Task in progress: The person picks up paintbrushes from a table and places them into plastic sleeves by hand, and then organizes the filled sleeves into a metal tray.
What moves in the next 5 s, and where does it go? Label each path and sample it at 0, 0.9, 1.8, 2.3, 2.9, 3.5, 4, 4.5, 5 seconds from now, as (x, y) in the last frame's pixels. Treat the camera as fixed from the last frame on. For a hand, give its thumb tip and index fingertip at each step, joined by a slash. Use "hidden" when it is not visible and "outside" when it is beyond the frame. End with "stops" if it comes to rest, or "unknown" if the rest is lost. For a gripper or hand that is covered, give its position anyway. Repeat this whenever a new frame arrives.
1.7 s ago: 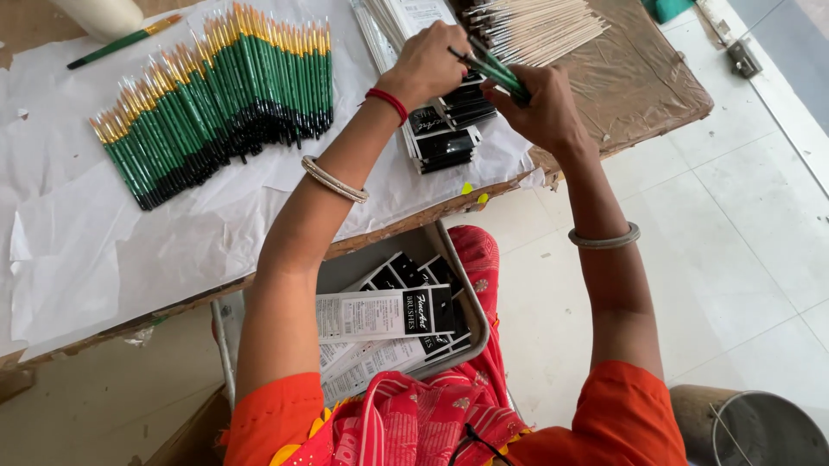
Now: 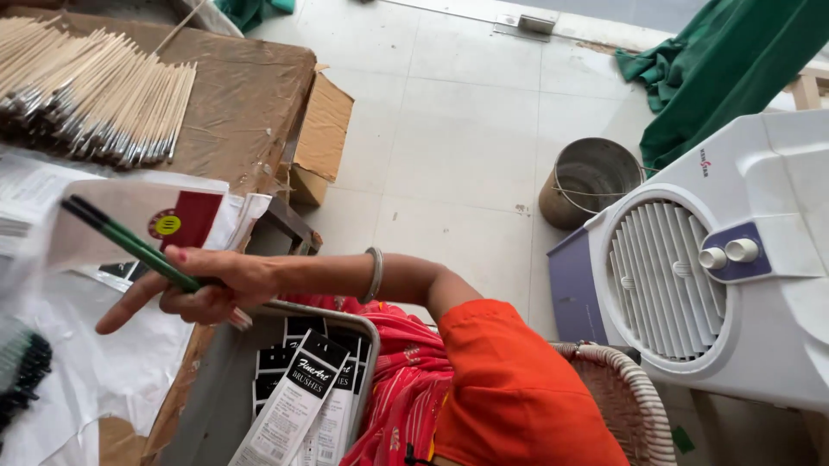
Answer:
bunch of green paintbrushes: (140, 250) (238, 350) (92, 408) outside hidden hidden hidden hidden hidden
printed plastic brush sleeve: (136, 223) (201, 432) outside outside (253, 438) outside outside outside outside
right hand: (180, 281)/(140, 323) (256, 404)/(240, 395) outside outside (292, 424)/(278, 421) (195, 457)/(168, 462) (219, 360)/(202, 359) (156, 399)/(153, 406) (200, 417)/(177, 400)

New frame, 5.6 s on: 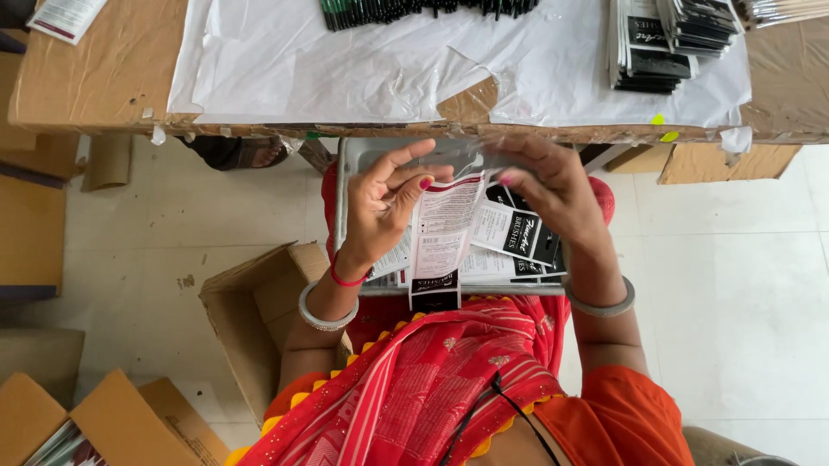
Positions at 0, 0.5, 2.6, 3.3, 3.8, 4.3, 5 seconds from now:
printed plastic brush sleeve: (444, 238) (435, 241) hidden hidden (197, 91) stops
printed plastic brush sleeve: (503, 229) (503, 229) (503, 229) (466, 242) (468, 237) (461, 237) (456, 228)
left hand: (428, 177)/(430, 143) (413, 187)/(422, 181) (342, 239)/(324, 212) (335, 256)/(314, 228) (443, 222)/(447, 187) (467, 205)/(477, 180) (440, 203)/(452, 180)
right hand: (507, 170)/(505, 128) (490, 177)/(489, 177) (707, 257)/(749, 244) (443, 235)/(435, 212) (459, 257)/(459, 245) (476, 205)/(463, 175) (547, 199)/(544, 180)

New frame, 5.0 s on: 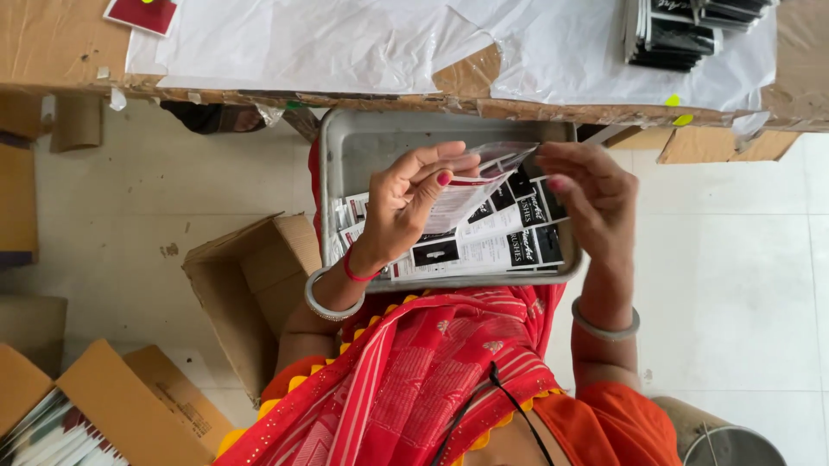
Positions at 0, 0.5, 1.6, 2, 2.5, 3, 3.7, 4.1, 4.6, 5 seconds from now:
printed plastic brush sleeve: (460, 201) (463, 206) (349, 84) (296, 69) (214, 46) (214, 46) (214, 46) hidden hidden hidden
printed plastic brush sleeve: (392, 228) (392, 228) (392, 228) (429, 204) (467, 203) (489, 215) (465, 203) (454, 210) (453, 197) (363, 41)
left hand: (446, 172)/(460, 146) (421, 190)/(433, 186) (372, 207)/(376, 192) (387, 232)/(381, 202) (421, 217)/(413, 149) (485, 171)/(501, 150) (445, 172)/(460, 154) (430, 188)/(440, 181) (422, 171)/(424, 171) (392, 206)/(399, 189)
right hand: (560, 173)/(559, 152) (504, 176)/(503, 182) (353, 91)/(362, 80) (447, 214)/(437, 187) (459, 239)/(460, 204) (516, 157)/(512, 136) (528, 181)/(531, 152) (502, 173)/(505, 174) (495, 160)/(515, 124) (344, 40)/outside

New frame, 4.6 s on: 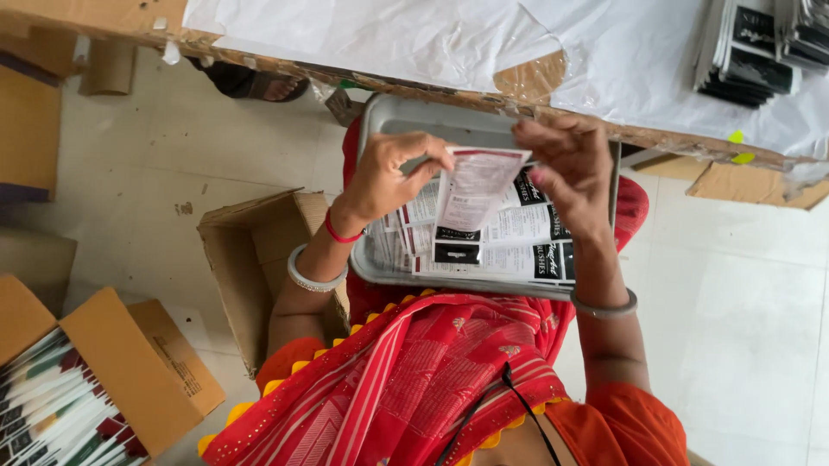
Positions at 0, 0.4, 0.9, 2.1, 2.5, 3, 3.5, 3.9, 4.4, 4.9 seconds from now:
printed plastic brush sleeve: (474, 194) (407, 24) outside stops
printed plastic brush sleeve: hidden (459, 187) (468, 189) (467, 189) (490, 218) (542, 234) (571, 241) (506, 238) (498, 235) (500, 249)
left hand: (446, 164)/(448, 165) (406, 197)/(416, 180) (411, 220)/(412, 190) (409, 204)/(384, 150) (472, 179)/(488, 167) (521, 201)/(531, 190) (518, 235)/(547, 195) (507, 229)/(534, 184) (499, 215)/(519, 177) (497, 214)/(496, 177)
right hand: (525, 161)/(551, 126) (390, 20)/outside (475, 231)/(467, 191) (499, 206)/(486, 176) (482, 231)/(512, 179) (540, 196)/(547, 171) (567, 226)/(583, 169) (510, 237)/(508, 218) (514, 212)/(521, 192) (537, 193)/(543, 192)

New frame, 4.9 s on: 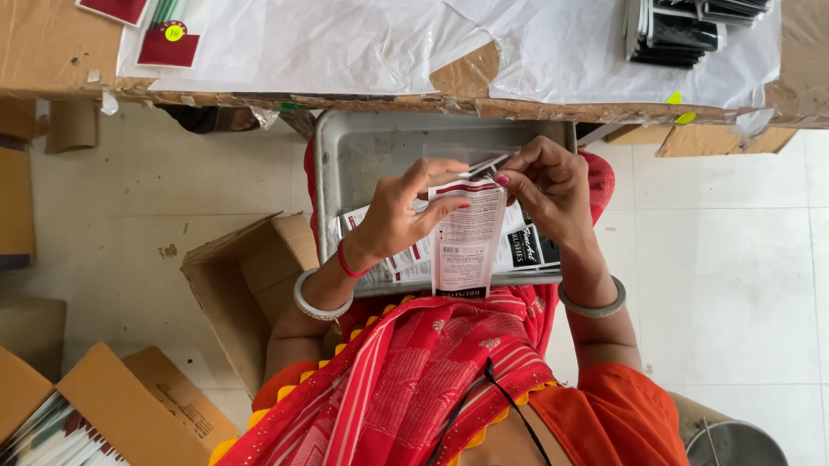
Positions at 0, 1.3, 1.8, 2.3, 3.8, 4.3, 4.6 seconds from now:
printed plastic brush sleeve: (468, 236) hidden hidden hidden (132, 53) stops
printed plastic brush sleeve: hidden (444, 187) (444, 187) (433, 200) (455, 204) (452, 222) (451, 217)
left hand: (464, 202)/(456, 165) (382, 154)/(386, 149) (423, 230)/(415, 197) (426, 196)/(429, 191) (447, 163)/(458, 135) (427, 183)/(434, 177) (421, 183)/(431, 179)
right hand: (501, 176)/(508, 175) (470, 217)/(462, 190) unknown

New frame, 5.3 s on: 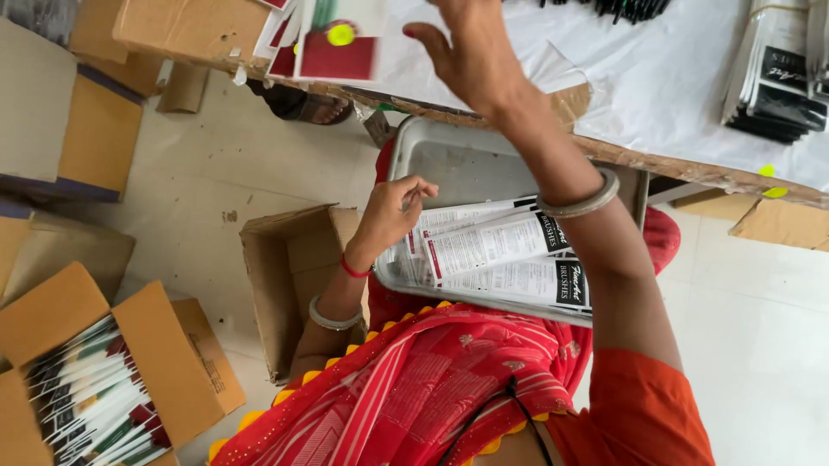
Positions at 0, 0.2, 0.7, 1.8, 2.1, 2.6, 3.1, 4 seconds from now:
printed plastic brush sleeve: (340, 112) (290, 72) stops
printed plastic brush sleeve: (499, 242) (499, 242) (510, 245) (568, 207) (581, 247) (541, 255) (539, 246) (328, 47)
left hand: (419, 198)/(431, 193) (423, 222)/(429, 210) (456, 260)/(455, 229) (547, 206)/(564, 186) (533, 241)/(558, 216) (523, 230)/(522, 223) (511, 219)/(523, 214) (460, 235)/(468, 227)

